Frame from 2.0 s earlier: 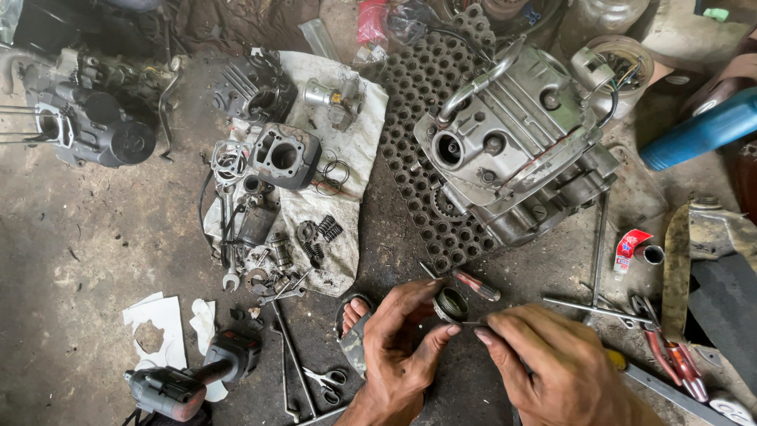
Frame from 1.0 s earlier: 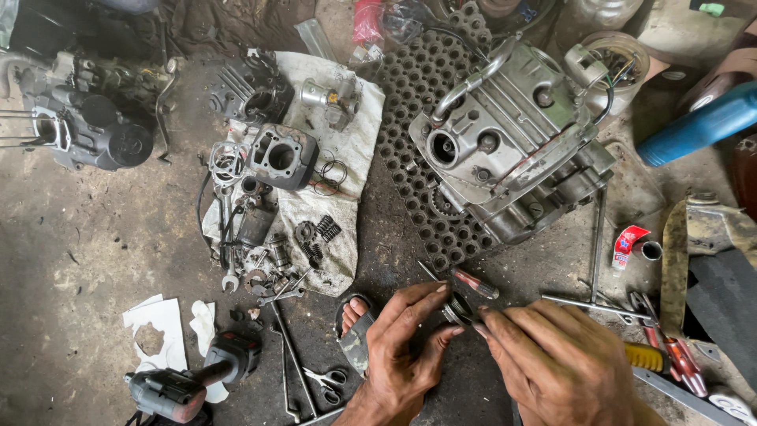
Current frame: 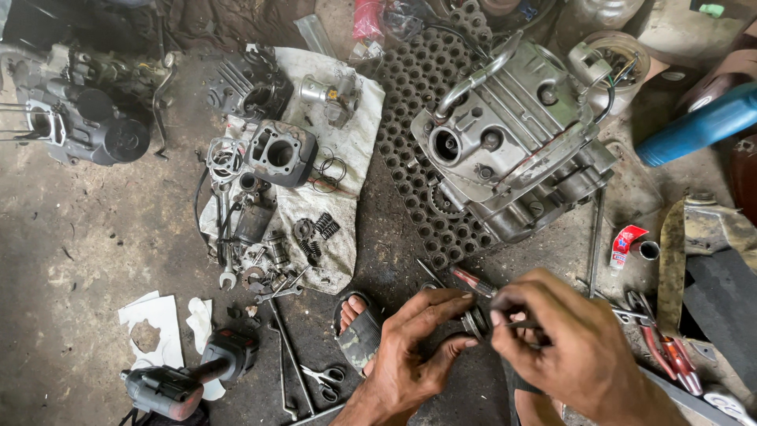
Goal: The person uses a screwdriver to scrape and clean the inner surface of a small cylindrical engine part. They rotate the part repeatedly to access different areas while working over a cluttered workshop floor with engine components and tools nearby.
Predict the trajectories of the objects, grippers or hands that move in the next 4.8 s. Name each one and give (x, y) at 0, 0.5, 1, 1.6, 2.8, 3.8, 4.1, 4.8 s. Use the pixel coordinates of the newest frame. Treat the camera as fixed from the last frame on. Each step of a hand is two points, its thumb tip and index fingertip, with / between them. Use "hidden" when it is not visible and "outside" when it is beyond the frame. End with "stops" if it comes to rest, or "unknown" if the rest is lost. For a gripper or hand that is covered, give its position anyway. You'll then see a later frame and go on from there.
small round threaded metal engine cap: (474, 322) (464, 311) (446, 309) (447, 311) (452, 305) (438, 302) (442, 304) (453, 307)
yellow and black handled screwdriver: (556, 322) (536, 339) (540, 345) (570, 332) (569, 351) (529, 349) (539, 342) (556, 351)
left hand: (471, 342)/(471, 302) (470, 338)/(461, 285) (464, 330)/(445, 298) (443, 320)/(452, 311) (453, 312)/(457, 301) (445, 315)/(424, 277) (453, 325)/(439, 296) (447, 319)/(451, 302)
right hand: (492, 321)/(502, 306) (476, 339)/(476, 320) (504, 329)/(487, 317) (497, 328)/(483, 311) (474, 331)/(471, 294) (471, 351)/(472, 341) (495, 322)/(486, 297) (483, 333)/(465, 305)

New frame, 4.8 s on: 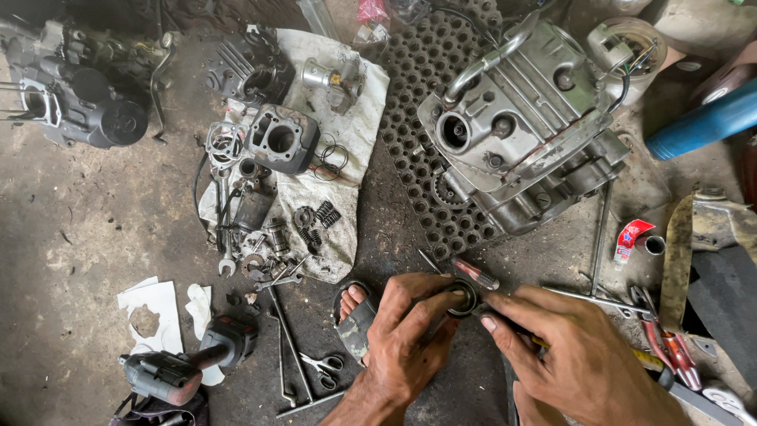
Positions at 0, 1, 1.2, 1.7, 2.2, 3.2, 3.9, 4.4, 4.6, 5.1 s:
yellow and black handled screwdriver: (565, 347) (561, 334) (563, 341) (563, 344) (556, 343) (545, 350) (546, 346) (540, 345) (540, 336) (558, 343)
left hand: (455, 312)/(459, 295) (458, 321)/(460, 269) (461, 317)/(462, 271) (464, 319)/(462, 270) (465, 321)/(461, 277) (466, 325)/(456, 264) (463, 325)/(457, 272) (461, 325)/(452, 276) (462, 316)/(457, 269) (464, 322)/(458, 278)
right hand: (490, 326)/(472, 298) (481, 328)/(485, 312) (481, 324)/(488, 322) (483, 323)/(491, 328) (483, 321)/(486, 323) (481, 321)/(481, 315) (480, 321)/(480, 315) (477, 322)/(477, 311) (475, 319)/(476, 314) (480, 326)/(477, 320)

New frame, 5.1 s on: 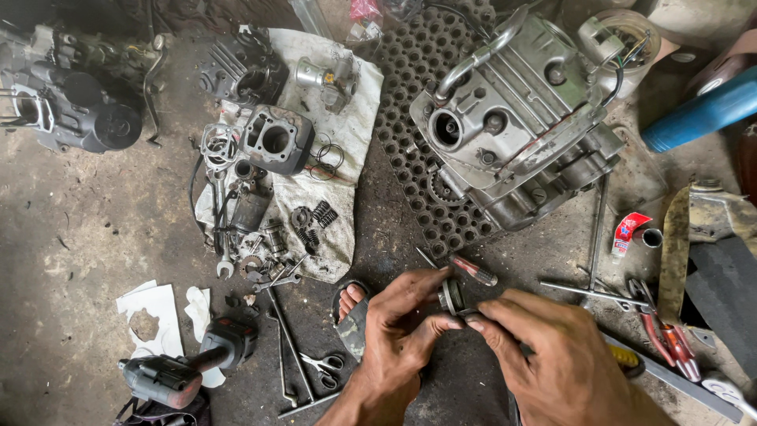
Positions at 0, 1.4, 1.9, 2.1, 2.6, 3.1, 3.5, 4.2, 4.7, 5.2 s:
small round threaded metal engine cap: (452, 297) (464, 306) (457, 299) (455, 297) (454, 295) (453, 303) (452, 290) (453, 291) (451, 295) (427, 284)
yellow and black handled screwdriver: (552, 338) (543, 338) (534, 335) (532, 335) (529, 342) (533, 336) (532, 331) (528, 330) (535, 316) (535, 312)
left hand: (458, 319)/(452, 275) (443, 314)/(460, 284) (456, 325)/(452, 284) (460, 321)/(453, 276) (464, 323)/(458, 271) (470, 321)/(458, 289) (459, 314)/(444, 261) (458, 316)/(452, 271) (465, 322)/(427, 256) (432, 314)/(396, 247)
right hand: (474, 323)/(471, 317) (479, 315)/(473, 314) (473, 320)/(473, 324) (472, 320)/(475, 324) (472, 318)/(473, 305) (472, 318)/(473, 312) (470, 314)/(475, 302) (469, 313)/(475, 309) (482, 297)/(479, 300) (485, 305)/(497, 302)

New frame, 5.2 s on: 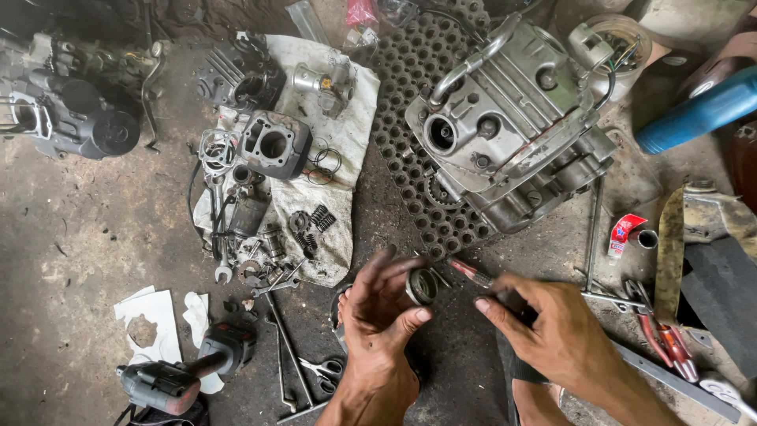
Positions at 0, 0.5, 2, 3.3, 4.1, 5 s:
small round threaded metal engine cap: (421, 286) (450, 304) (454, 319) (448, 306) (455, 312) (439, 296)
yellow and black handled screwdriver: (529, 314) (532, 322) (526, 313) (543, 323) (547, 311) (532, 315)
left hand: (426, 316)/(391, 251) (453, 323)/(435, 264) (442, 328)/(426, 252) (446, 321)/(430, 252) (454, 320)/(428, 247) (433, 304)/(435, 256)
right hand: (479, 307)/(491, 304) (463, 321)/(456, 301) (475, 300)/(481, 301) (488, 314)/(478, 299) (489, 297)/(485, 287) (497, 315)/(493, 241)

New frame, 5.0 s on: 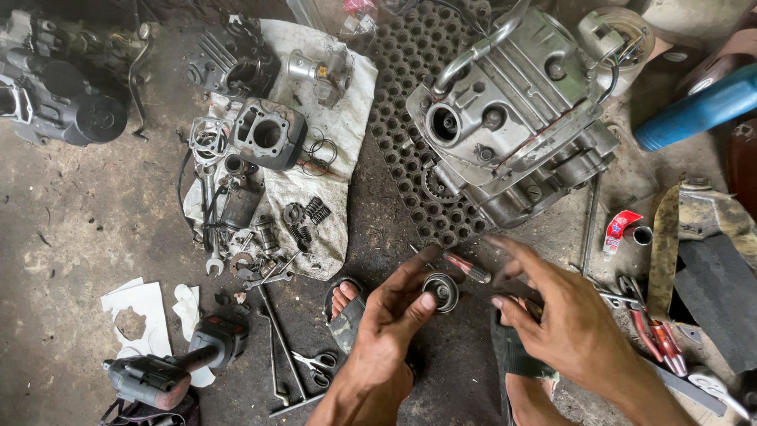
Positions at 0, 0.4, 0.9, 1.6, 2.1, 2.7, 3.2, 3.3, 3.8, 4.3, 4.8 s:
small round threaded metal engine cap: (439, 292) (430, 295) (441, 311) (448, 323) (436, 319) (426, 324) (430, 333) (430, 332) (435, 325) stops
yellow and black handled screwdriver: (531, 311) (519, 328) (514, 322) (498, 355) (526, 365) (558, 349) (541, 352) (537, 354) (540, 342) (534, 344) (531, 341)
left hand: (433, 300)/(434, 250) (432, 294)/(440, 279) (447, 324)/(428, 281) (437, 345)/(441, 299) (431, 328)/(434, 299) (418, 326)/(433, 303) (412, 333)/(436, 320) (413, 330)/(435, 320) (416, 315)/(439, 314) stops
right hand: (496, 311)/(493, 237) (474, 327)/(478, 313) (455, 325)/(450, 294) (460, 335)/(438, 299) (479, 330)/(465, 311) (531, 338)/(522, 321) (495, 353)/(479, 338) (487, 351)/(472, 345) (488, 344)/(474, 331) (479, 349)/(472, 337) (483, 339)/(469, 328)

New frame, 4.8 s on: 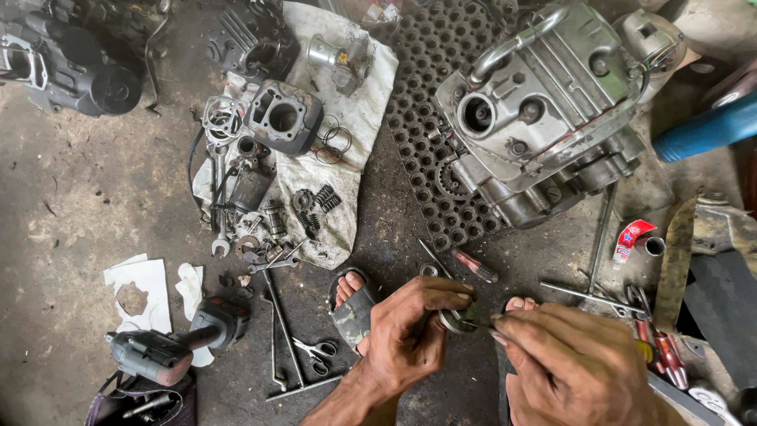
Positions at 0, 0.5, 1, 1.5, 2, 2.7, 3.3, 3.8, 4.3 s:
right hand: (511, 334)/(496, 322) (505, 334)/(495, 323) (496, 332)/(493, 321) (498, 329)/(494, 320) (495, 332)/(488, 327) (492, 333)/(488, 325) (500, 327)/(494, 317) stops

